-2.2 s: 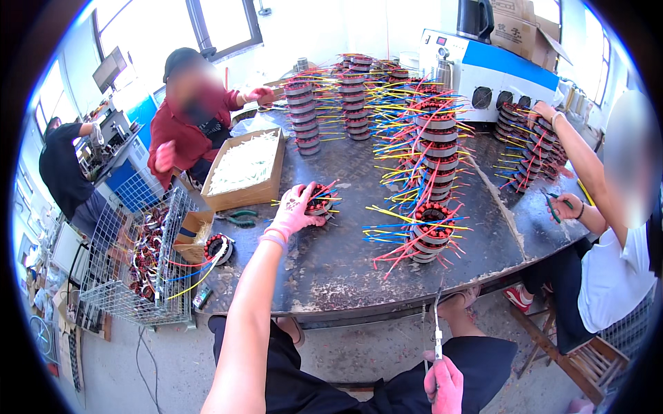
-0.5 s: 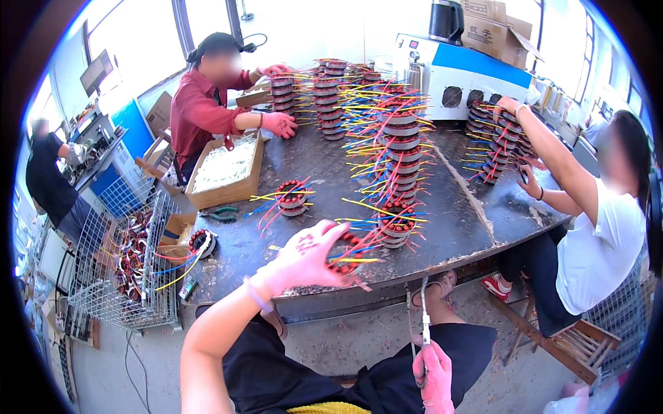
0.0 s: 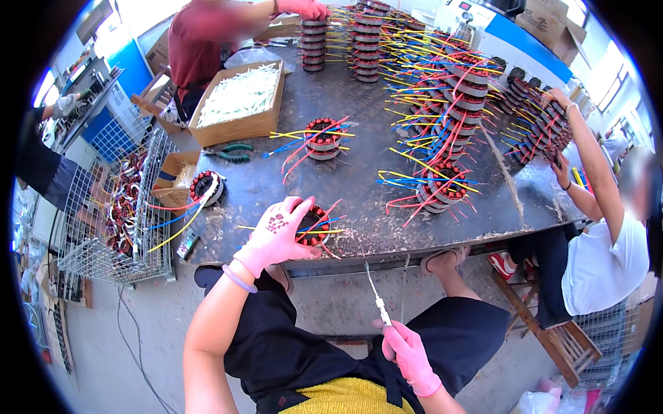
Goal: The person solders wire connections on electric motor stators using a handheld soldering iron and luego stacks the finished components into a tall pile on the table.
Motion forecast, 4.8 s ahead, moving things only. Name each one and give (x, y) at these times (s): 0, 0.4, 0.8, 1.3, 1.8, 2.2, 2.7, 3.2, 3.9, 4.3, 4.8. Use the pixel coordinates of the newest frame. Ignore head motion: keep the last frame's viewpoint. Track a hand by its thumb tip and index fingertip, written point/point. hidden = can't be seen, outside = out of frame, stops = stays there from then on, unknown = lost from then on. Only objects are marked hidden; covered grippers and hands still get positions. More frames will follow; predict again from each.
handheld soldering torch with thin metal nozzle: (382, 308) (377, 308) (375, 307) (369, 310) (364, 311) stops
left hand: (313, 253)/(311, 199) (328, 251)/(315, 197) (333, 253)/(318, 196) (310, 253)/(310, 198) stops
right hand: (387, 329)/(374, 324) (381, 327)/(369, 324) (380, 327)/(368, 324) (374, 329)/(362, 325) (369, 329)/(358, 327) (370, 329)/(358, 327) (368, 330)/(357, 326) stops

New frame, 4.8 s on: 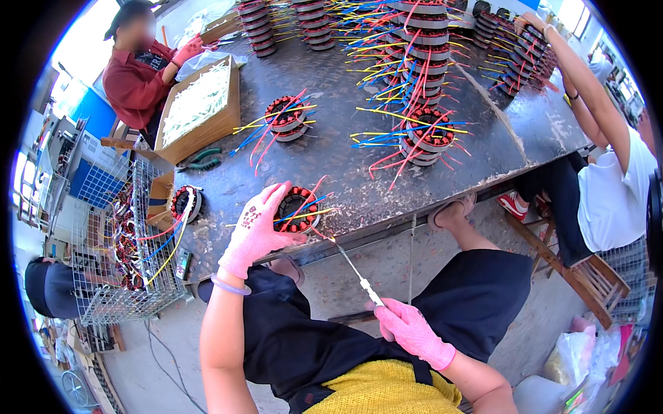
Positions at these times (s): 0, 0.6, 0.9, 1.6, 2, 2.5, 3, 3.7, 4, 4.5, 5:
left hand: (303, 240)/(289, 183) (302, 239)/(289, 183) (304, 239)/(289, 183) (302, 239)/(288, 184) (299, 247)/(298, 189) stops

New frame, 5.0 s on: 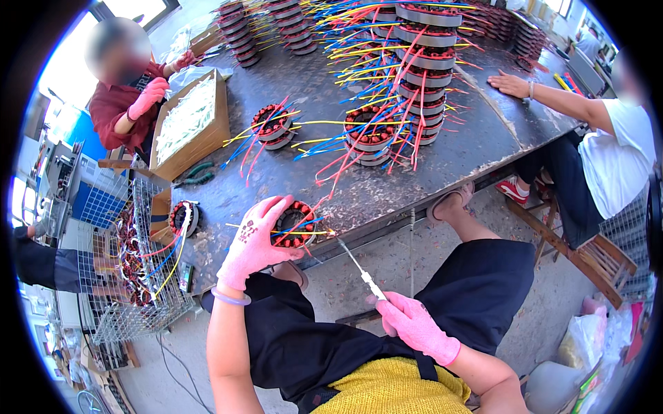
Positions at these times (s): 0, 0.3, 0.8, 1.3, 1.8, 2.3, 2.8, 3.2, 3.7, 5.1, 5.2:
handheld soldering torch with thin metal nozzle: (371, 283) (372, 281) (370, 282) (369, 282) (369, 281) (373, 283) (384, 279) (381, 280) (384, 277) (377, 277) (384, 277)
right hand: (380, 303)/(368, 303) (381, 303)/(369, 304) (381, 304)/(368, 304) (380, 303)/(368, 303) (380, 303)/(368, 303) (382, 304)/(370, 304) (391, 301)/(378, 300) (391, 300)/(377, 300) (394, 296)/(394, 310) (385, 299)/(371, 299) (390, 299)/(377, 303)

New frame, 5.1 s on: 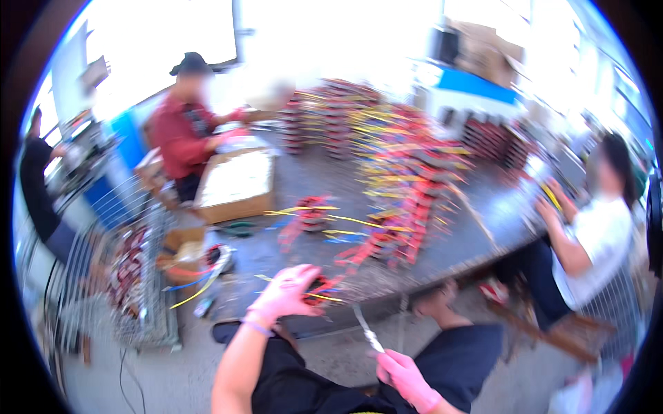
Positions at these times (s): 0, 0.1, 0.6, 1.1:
ring-shaped motor stator with colored wires: (314, 291) (320, 287) (320, 290) (301, 280)
left hand: (319, 313)/(316, 270) (323, 313)/(319, 269) (324, 313)/(318, 268) (307, 303)/(300, 252)

